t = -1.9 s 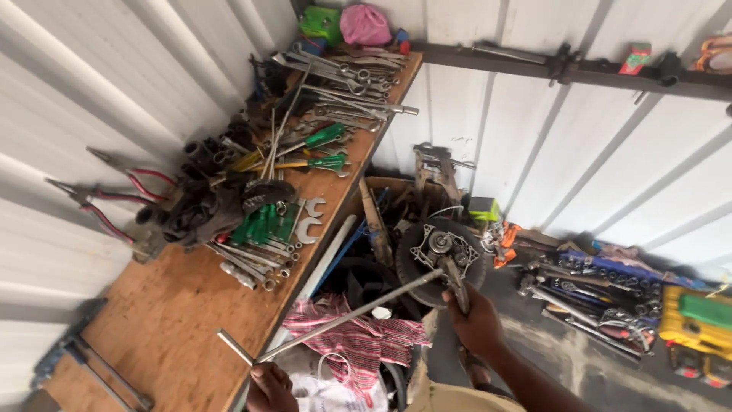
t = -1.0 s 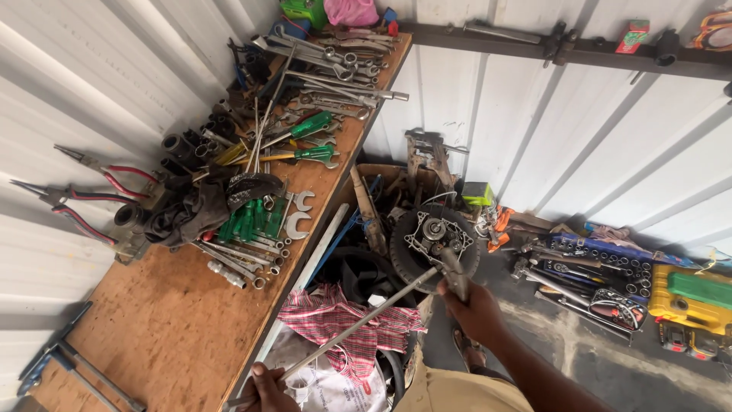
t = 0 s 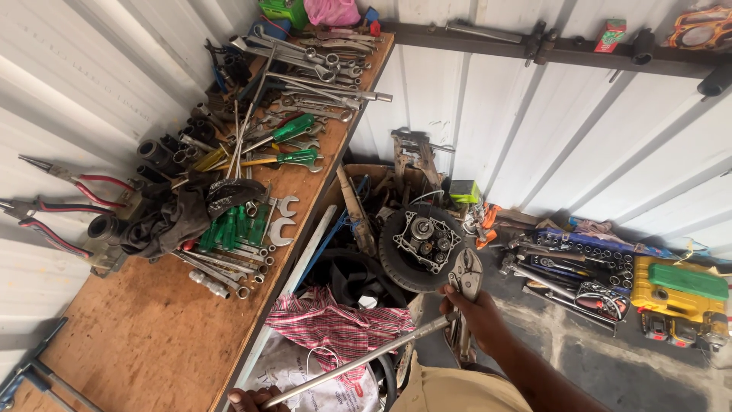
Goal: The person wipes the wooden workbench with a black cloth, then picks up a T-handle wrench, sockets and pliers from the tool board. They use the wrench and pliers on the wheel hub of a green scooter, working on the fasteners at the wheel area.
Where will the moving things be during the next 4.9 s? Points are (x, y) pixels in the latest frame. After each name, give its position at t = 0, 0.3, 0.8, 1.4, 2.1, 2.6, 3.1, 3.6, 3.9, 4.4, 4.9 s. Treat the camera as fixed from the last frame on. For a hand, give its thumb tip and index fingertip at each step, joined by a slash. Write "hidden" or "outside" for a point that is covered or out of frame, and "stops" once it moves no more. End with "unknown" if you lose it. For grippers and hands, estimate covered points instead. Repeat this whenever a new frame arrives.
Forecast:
silver T-handle socket wrench: (352, 365) (355, 361) (351, 354) (380, 335) (389, 335) (391, 345) (390, 343) (391, 343) (393, 340) (394, 332) (369, 288)
metal locking pliers: (463, 298) (471, 298) (478, 293) (471, 285) (410, 308) (401, 324) (398, 324) (398, 327) (391, 320) (384, 316) (390, 310)
left hand: (225, 390)/(255, 399) (230, 384)/(257, 397) (250, 387)/(279, 397) (322, 388)/(345, 392) (399, 315)/(400, 314) (378, 315)/(384, 326) (374, 316)/(383, 324) (379, 320)/(387, 327) (368, 315)/(379, 322) (362, 310)/(379, 321) (377, 300)/(390, 309)
right hand: (450, 289)/(442, 295) (460, 287)/(449, 295) (465, 296)/(458, 289) (459, 296)/(452, 286) (430, 323)/(426, 303) (442, 328)/(445, 305) (439, 334)/(454, 322) (432, 339)/(436, 316) (426, 317)/(428, 286) (421, 316)/(431, 299) (417, 300)/(418, 280)

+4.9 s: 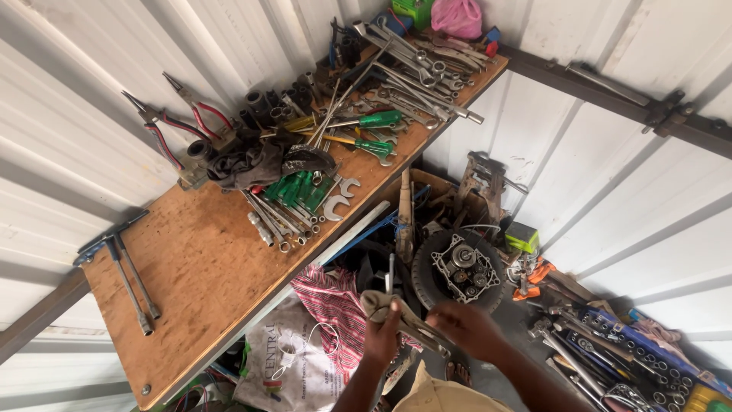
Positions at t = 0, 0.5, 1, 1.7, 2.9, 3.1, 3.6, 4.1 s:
silver T-handle socket wrench: (390, 292) (414, 306) (425, 299) (421, 314) (411, 304) (415, 312) (413, 327) (414, 334)
metal locking pliers: (403, 320) (431, 295) (446, 288) (438, 303) (477, 321) (482, 314) (458, 306) (437, 323)
left hand: (394, 306)/(403, 319) (428, 304)/(432, 313) (433, 300)/(433, 312) (426, 311)/(428, 325) (358, 317)/(372, 313) (346, 323)/(365, 329) (395, 356)/(398, 351) (421, 336)/(421, 327)
right hand: (433, 319)/(439, 301) (433, 304)/(429, 319) (445, 292)/(439, 309) (436, 304)/(437, 326) (480, 313)/(465, 314) (490, 314)/(473, 301) (452, 317)/(436, 297) (433, 330)/(417, 319)

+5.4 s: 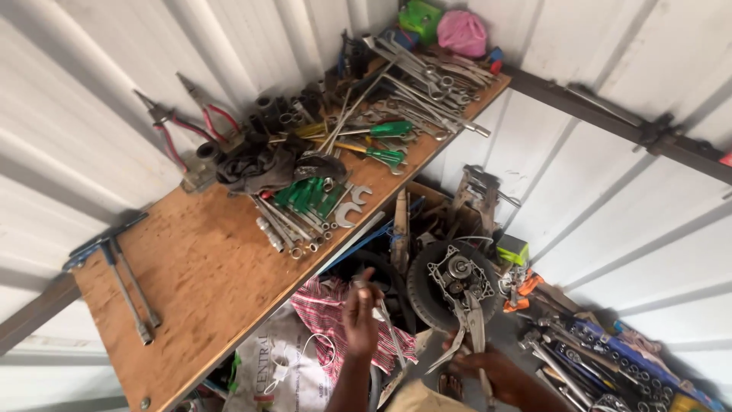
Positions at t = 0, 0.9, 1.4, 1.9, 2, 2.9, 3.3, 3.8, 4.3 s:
silver T-handle socket wrench: (387, 320) (350, 405) (350, 394) (350, 393) (353, 394) (343, 377) (341, 375) (341, 382) (342, 389)
metal locking pliers: (470, 338) (496, 360) (496, 366) (496, 362) (496, 363) (483, 354) (472, 357) (466, 357) (475, 352)
left hand: (362, 292)/(369, 274) (430, 372)/(433, 356) (433, 379)/(436, 360) (436, 381)/(437, 360) (434, 381)/(437, 361) (425, 366)/(424, 351) (416, 364)/(415, 355) stops
right hand: (461, 359)/(450, 337) (524, 352)/(488, 328) (526, 355)/(487, 335) (519, 350)/(484, 334) (516, 351)/(484, 334) (493, 348)/(479, 331) (483, 355)/(478, 346) (470, 357)/(472, 349) (479, 363)/(476, 352)

